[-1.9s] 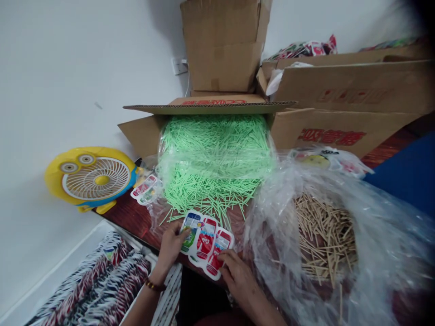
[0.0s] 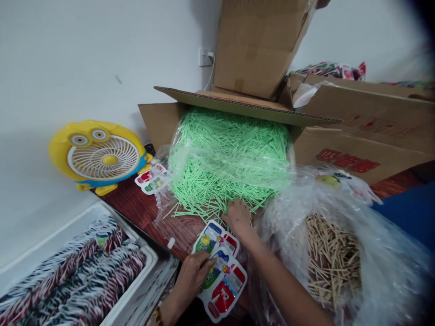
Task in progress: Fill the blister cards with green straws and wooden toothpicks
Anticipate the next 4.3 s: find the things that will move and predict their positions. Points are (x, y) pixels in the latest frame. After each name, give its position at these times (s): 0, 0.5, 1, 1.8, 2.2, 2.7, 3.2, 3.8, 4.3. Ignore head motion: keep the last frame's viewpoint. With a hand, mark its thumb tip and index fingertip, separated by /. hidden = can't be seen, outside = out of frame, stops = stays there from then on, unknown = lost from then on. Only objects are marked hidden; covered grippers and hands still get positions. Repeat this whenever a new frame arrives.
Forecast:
cola and lime soda printed pouch: (221, 283) (221, 283) (221, 282) (221, 282) (222, 281) (222, 281) (221, 279) (225, 285) (245, 301)
bunch of green straws: hidden hidden hidden (248, 202) (245, 208) (243, 210) (250, 218) (253, 235) (271, 240)
left hand: (214, 258)/(210, 273) (213, 258)/(209, 272) (214, 258)/(210, 271) (214, 257)/(209, 269) (215, 256)/(210, 268) (215, 256)/(210, 267) (215, 260)/(212, 265) (218, 263)/(214, 269) (235, 266)/(227, 280)
right hand: (225, 212)/(229, 208) (229, 208)/(229, 207) (245, 206)/(242, 205) (245, 206)/(240, 209) (243, 210)/(239, 211) (242, 211)/(239, 213) (248, 217)/(243, 219) (252, 232)/(246, 234) (278, 232)/(275, 229)

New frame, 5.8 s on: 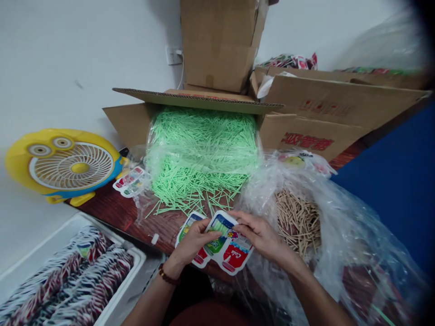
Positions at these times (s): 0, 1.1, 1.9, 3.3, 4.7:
cola and lime soda printed pouch: (228, 243) (251, 241) (259, 257) (244, 258) (248, 263)
left hand: (221, 233)/(222, 227) (258, 237)/(251, 224) (267, 249)/(261, 253) (252, 248)/(247, 250) (256, 253)/(253, 253)
right hand: (236, 226)/(226, 212) (260, 231)/(260, 235) (288, 219)/(283, 224) (292, 213)/(289, 220) (296, 233)/(290, 233)

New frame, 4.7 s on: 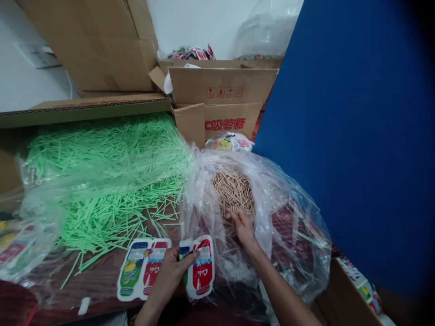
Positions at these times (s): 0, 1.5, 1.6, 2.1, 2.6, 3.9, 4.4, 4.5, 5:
cola and lime soda printed pouch: (195, 266) (207, 248) (208, 248) (206, 243) (245, 224) (295, 210) stops
cola and lime soda printed pouch: (143, 269) (143, 269) (143, 269) (143, 269) (143, 269) (148, 269) (148, 269) (147, 269) (140, 277)
bunch of wooden toothpicks: (232, 216) hidden (213, 238) (212, 232) hidden hidden hidden hidden hidden
left hand: (198, 252)/(199, 253) (210, 235)/(211, 235) (210, 234)/(210, 233) (208, 240)/(204, 231) (219, 232)/(219, 224) (133, 265)/(124, 261) (126, 265)/(120, 262) (125, 265)/(119, 261) (114, 278)/(114, 281)
right hand: (232, 211)/(229, 213) (216, 232)/(207, 220) (220, 229)/(212, 215) (211, 241)/(209, 232) (258, 224)/(255, 220) unknown

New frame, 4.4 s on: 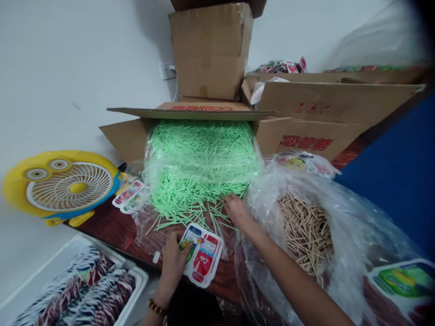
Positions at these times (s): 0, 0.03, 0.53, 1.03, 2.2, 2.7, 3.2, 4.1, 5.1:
cola and lime soda printed pouch: (199, 254) (198, 253) (190, 256) (188, 258) (189, 254) (187, 253) (185, 250) (187, 251) (191, 260)
bunch of green straws: hidden hidden hidden hidden hidden hidden (222, 197) (224, 207) hidden
left hand: (189, 241)/(184, 235) (188, 241)/(184, 234) (181, 247)/(180, 249) (181, 249)/(180, 251) (181, 243)/(179, 245) (180, 242)/(179, 244) (182, 240)/(180, 240) (183, 241)/(183, 239) (188, 242)/(188, 243)
right hand: (226, 204)/(224, 203) (225, 206)/(223, 205) (194, 221)/(196, 211) (190, 213)/(190, 211) (223, 213)/(220, 212) (221, 210)/(216, 210) (221, 201)/(219, 205) (219, 208)/(219, 208) (226, 211)/(219, 211)

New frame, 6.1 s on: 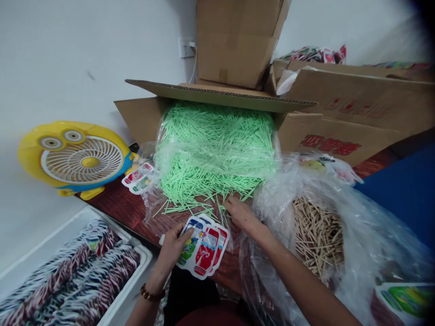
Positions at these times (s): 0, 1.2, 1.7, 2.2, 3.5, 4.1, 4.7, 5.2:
cola and lime soda printed pouch: (200, 246) (219, 263) (230, 272) (248, 277) (234, 249) (216, 230) (241, 233) (278, 251)
bunch of green straws: hidden (232, 219) (251, 222) (265, 232) hidden hidden hidden hidden
left hand: (196, 230)/(194, 233) (217, 234)/(214, 235) (226, 242)/(217, 253) (238, 244)/(232, 256) (221, 226)/(224, 224) (204, 218)/(206, 213) (234, 228)/(234, 224) (281, 248)/(273, 239)
right hand: (230, 211)/(222, 212) (226, 224)/(226, 227) (245, 221)/(244, 225) (269, 224)/(260, 222) (235, 212)/(229, 215) (219, 208)/(214, 203) (245, 217)/(241, 219) (284, 236)/(278, 238)

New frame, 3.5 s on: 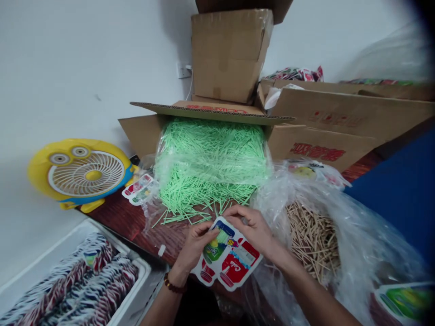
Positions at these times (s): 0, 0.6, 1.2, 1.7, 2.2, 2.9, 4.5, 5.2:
cola and lime soda printed pouch: (230, 253) (213, 236) (237, 237) (271, 253) (287, 275) (304, 293) (275, 283) (278, 286)
bunch of wooden toothpicks: hidden hidden hidden hidden hidden hidden (312, 237) (304, 246)
left hand: (218, 231)/(221, 229) (202, 224)/(204, 220) (230, 233)/(230, 230) (274, 250)/(266, 243) (301, 270)/(289, 264) (315, 284)/(307, 285) (283, 268)/(274, 267) (287, 273)/(277, 273)
right hand: (230, 216)/(224, 219) (215, 214)/(211, 209) (240, 221)/(236, 224) (276, 238)/(271, 241) (303, 263)/(303, 267) (339, 255)/(330, 258) (317, 236)/(305, 235) (306, 244)/(301, 234)

